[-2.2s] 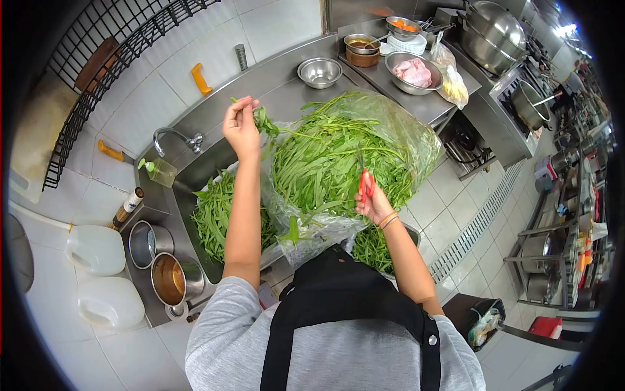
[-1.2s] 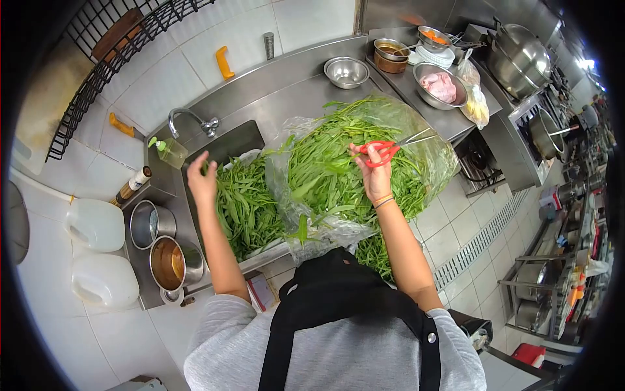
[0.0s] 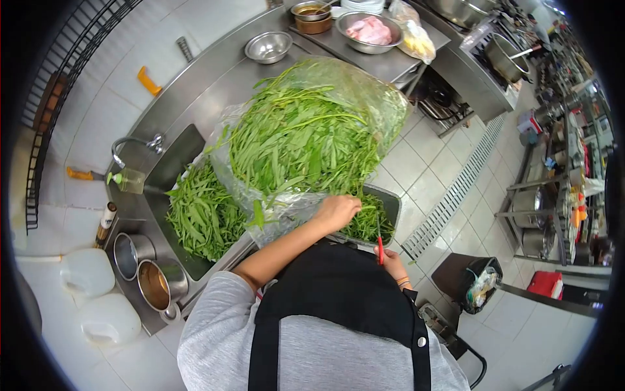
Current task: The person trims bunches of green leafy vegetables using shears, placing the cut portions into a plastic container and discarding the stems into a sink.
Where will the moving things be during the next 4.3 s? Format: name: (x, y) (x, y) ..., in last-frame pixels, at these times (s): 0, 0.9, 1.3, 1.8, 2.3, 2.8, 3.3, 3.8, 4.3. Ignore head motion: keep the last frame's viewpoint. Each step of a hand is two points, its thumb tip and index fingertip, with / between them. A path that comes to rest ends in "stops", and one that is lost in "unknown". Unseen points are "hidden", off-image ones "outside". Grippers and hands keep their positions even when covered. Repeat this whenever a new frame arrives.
red-handled scissors: (380, 241) (293, 179) (404, 209) (405, 218) (397, 207) (395, 209) (385, 212) (351, 203) (283, 172)
small bunch of green stems: (367, 206) (270, 198) hidden hidden hidden hidden hidden hidden hidden
thick green stalk: hidden hidden (309, 124) (329, 116) (320, 118) (362, 152) hidden hidden hidden
bunch of long leafy stalks: hidden hidden hidden hidden hidden hidden (311, 107) (284, 151) (256, 169)
left hand: (358, 212)/(356, 210) (259, 209)/(257, 200) (286, 201)/(284, 190) (301, 121)/(298, 109) (297, 130)/(291, 126) (359, 194)/(349, 190) (302, 118)/(301, 107) (273, 139)/(270, 137) (257, 170)/(256, 170)
right hand: (377, 246)/(377, 258) (305, 192)/(304, 182) (400, 223)/(408, 218) (398, 232)/(406, 228) (392, 222)/(399, 217) (389, 223)/(399, 218) (381, 227)/(386, 225) (356, 214)/(353, 216) (287, 177)/(294, 187)

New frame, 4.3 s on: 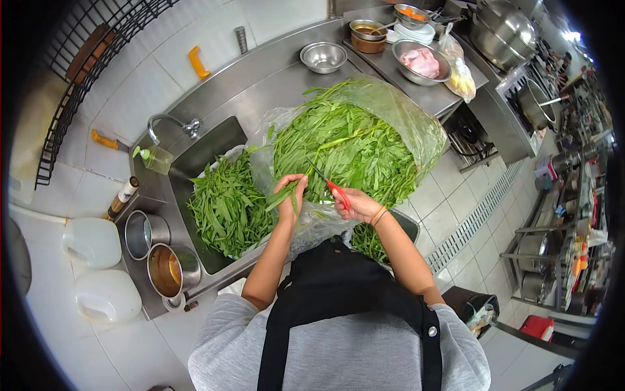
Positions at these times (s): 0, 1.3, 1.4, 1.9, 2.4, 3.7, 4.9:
red-handled scissors: (330, 185) (391, 216) (394, 212) (388, 191) (436, 207) (401, 259) (383, 215)
bunch of long leafy stalks: (303, 176) (308, 177) (321, 195) (324, 191) (365, 219) (392, 226) hidden
left hand: (304, 178)/(302, 177) (272, 194)/(265, 190) (289, 207)/(282, 202) (283, 206)/(275, 193) (339, 230)/(336, 216) (382, 227)/(385, 224) (349, 161)/(343, 147)
right hand: (334, 191)/(338, 201) (397, 224)/(387, 234) (398, 221)/(390, 230) (385, 193)/(390, 203) (437, 216)/(431, 222) (400, 263)/(402, 273) (379, 220)/(385, 230)

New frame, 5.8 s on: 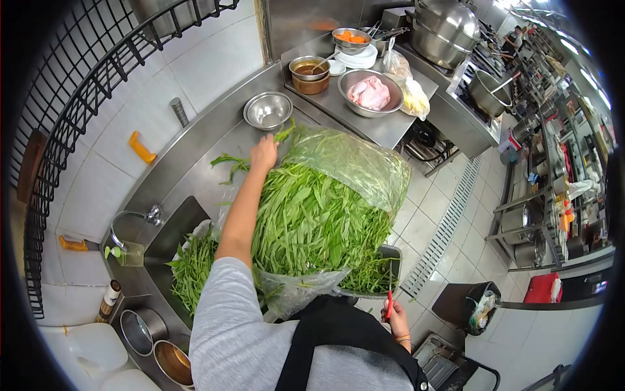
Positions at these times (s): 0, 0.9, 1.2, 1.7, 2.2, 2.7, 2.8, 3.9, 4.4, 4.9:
red-handled scissors: (390, 295) (360, 275) (357, 272) (348, 257) (396, 276) (350, 177) (353, 181) (410, 254) (402, 215) (391, 206)
large clear plastic bag of leafy greens: (320, 210) (320, 210) (320, 210) (320, 210) (320, 210) (317, 208) (319, 208) (326, 225) (323, 222) (315, 216)
curved leafy stalk: (283, 134) (346, 193) (348, 205) (353, 204) hidden hidden hidden hidden hidden hidden
small leafy cutting: hidden hidden hidden (326, 242) (185, 226) hidden hidden hidden hidden hidden
left hand: (278, 143)/(270, 141) (314, 217)/(310, 209) (326, 227)/(319, 225) (321, 243)/(314, 240) (197, 229)/(187, 228) (278, 153)/(283, 142) (284, 148)/(289, 138) (348, 228)/(336, 217) (300, 222)/(265, 203) (340, 205)/(344, 197)
right hand: (386, 301)/(387, 310) (358, 284)/(361, 290) (361, 278)/(358, 287) (350, 261)/(352, 271) (400, 282)/(389, 292) (349, 191)/(361, 187) (359, 200)/(368, 194) (398, 263)/(405, 267) (391, 221)/(397, 222) (381, 217)/(391, 215)

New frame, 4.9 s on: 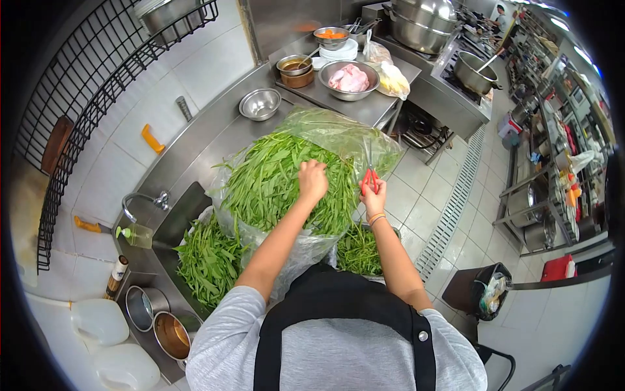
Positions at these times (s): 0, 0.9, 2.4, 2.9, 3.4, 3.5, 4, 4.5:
red-handled scissors: (370, 172) (391, 167) (348, 239) (349, 244) (375, 244) (379, 246) (394, 254) (345, 232)
long thin green stalk: hidden hidden (334, 194) (342, 203) (356, 209) (358, 210) (355, 208) hidden
left hand: (321, 173)/(325, 166) (365, 184)/(352, 166) (315, 209)/(308, 206) (337, 236)/(331, 233) (363, 248)/(355, 246) (370, 250)/(362, 247) (348, 227)/(349, 229) (297, 207)/(291, 202)
right hand: (362, 183)/(372, 181) (383, 176)/(392, 176) (348, 244)/(352, 254) (353, 250)/(352, 257) (377, 248)/(382, 255) (383, 251)/(390, 255) (397, 262)/(406, 260) (350, 240)/(349, 247)

